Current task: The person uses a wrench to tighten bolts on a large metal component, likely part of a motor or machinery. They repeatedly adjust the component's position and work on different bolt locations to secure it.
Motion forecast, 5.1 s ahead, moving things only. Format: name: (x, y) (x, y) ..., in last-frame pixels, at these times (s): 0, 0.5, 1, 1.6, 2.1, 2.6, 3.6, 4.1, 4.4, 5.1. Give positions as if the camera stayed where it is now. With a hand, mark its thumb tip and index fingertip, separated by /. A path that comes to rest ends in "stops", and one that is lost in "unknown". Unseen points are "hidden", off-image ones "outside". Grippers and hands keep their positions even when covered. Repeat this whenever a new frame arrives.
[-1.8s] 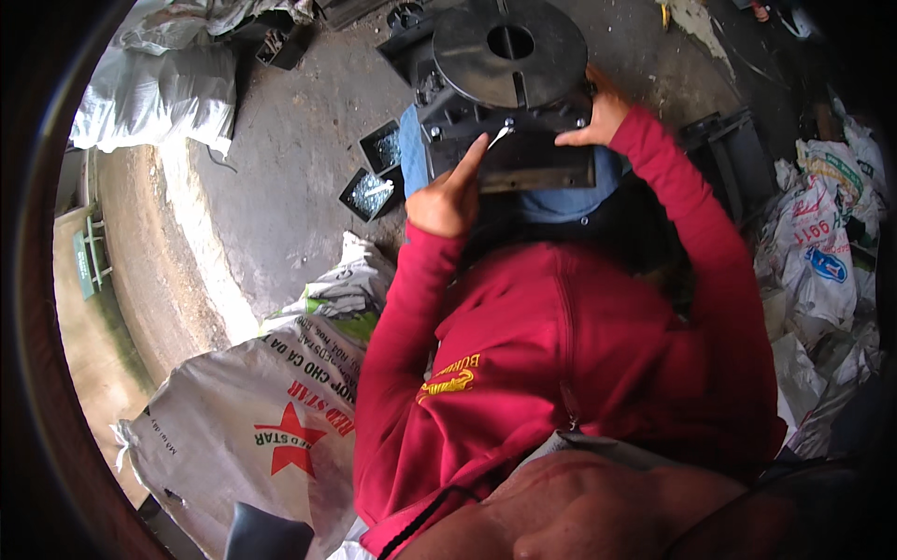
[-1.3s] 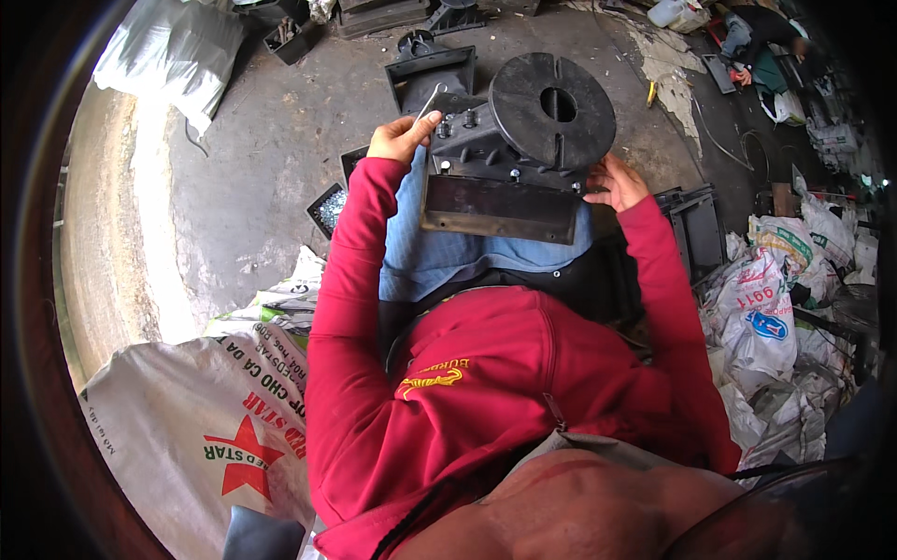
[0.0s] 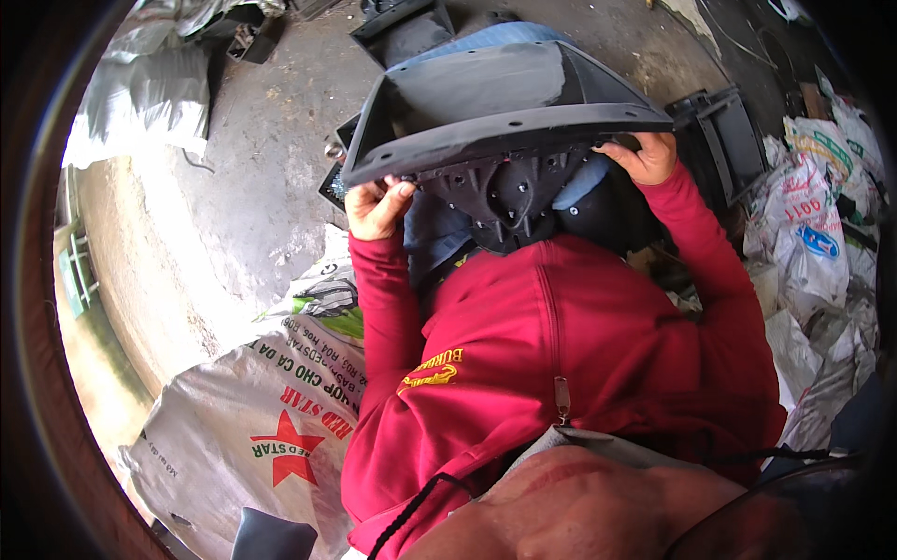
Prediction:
large black flared horn-shaped component: (505, 137) (497, 140) (541, 151) (514, 167) (528, 162) (514, 151) (504, 130) (498, 124) (502, 134) (492, 127)
small silver wrench: (336, 151) (339, 161) (331, 189) (348, 173) (343, 170) (343, 172) (369, 203) (402, 174) (421, 201) (424, 179)
left hand: (404, 190)/(390, 168) (371, 187)/(373, 178) (337, 191)/(335, 196) (346, 206)/(342, 212) (348, 207)/(344, 211) (342, 189)/(341, 192) (392, 180)/(381, 170) (407, 168)/(395, 154) (418, 194)/(407, 176) (416, 186)/(406, 170)
right hand: (598, 146)/(605, 119) (597, 148)/(605, 123) (690, 154)/(684, 124) (573, 227)/(565, 220) (570, 223)/(572, 216) (568, 210)/(557, 211) (468, 197)/(456, 195) (434, 173)/(438, 167) (431, 199)/(440, 178) (436, 195)/(429, 172)

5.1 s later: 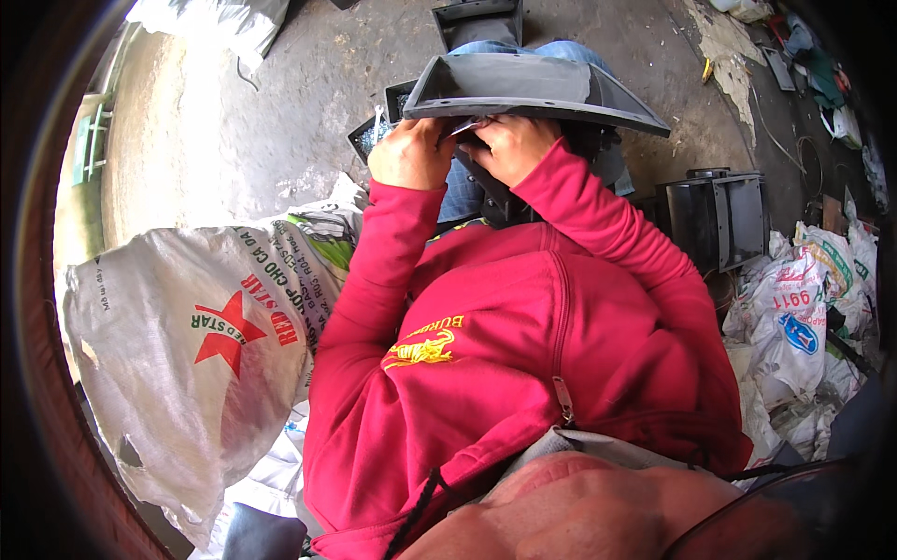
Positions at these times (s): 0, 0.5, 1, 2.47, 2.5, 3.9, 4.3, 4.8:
small silver wrench: (457, 130) (428, 170) (438, 166) (447, 157) (446, 159) (440, 154) (439, 160) (424, 158)
left hand: (448, 134)/(445, 117) (437, 156)/(440, 125) (439, 145)/(440, 123) (455, 149)/(449, 124) (454, 152)/(449, 126) (453, 145)/(439, 117) (451, 146)/(441, 123) (442, 146)/(435, 124)

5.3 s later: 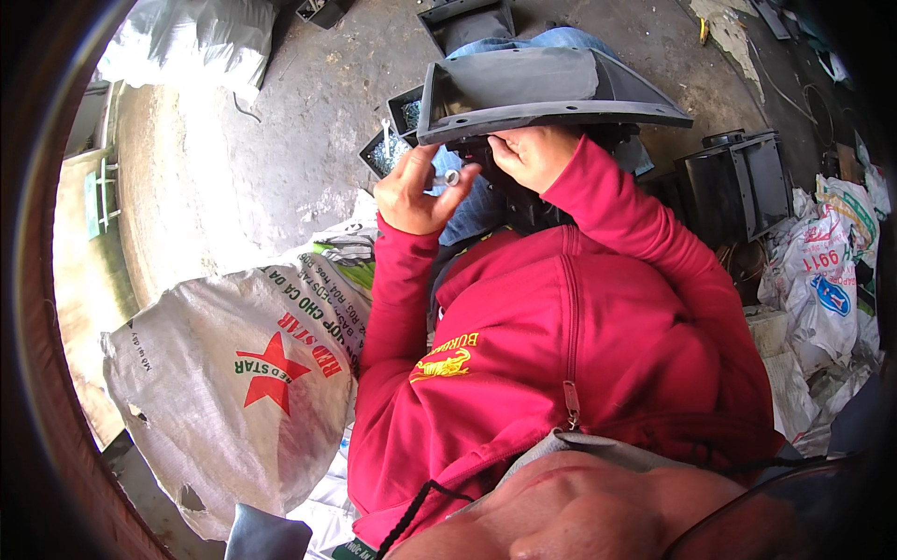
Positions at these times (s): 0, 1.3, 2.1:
right hand: (490, 146)/(479, 130) (479, 157)/(464, 121) (477, 162)/(463, 120)

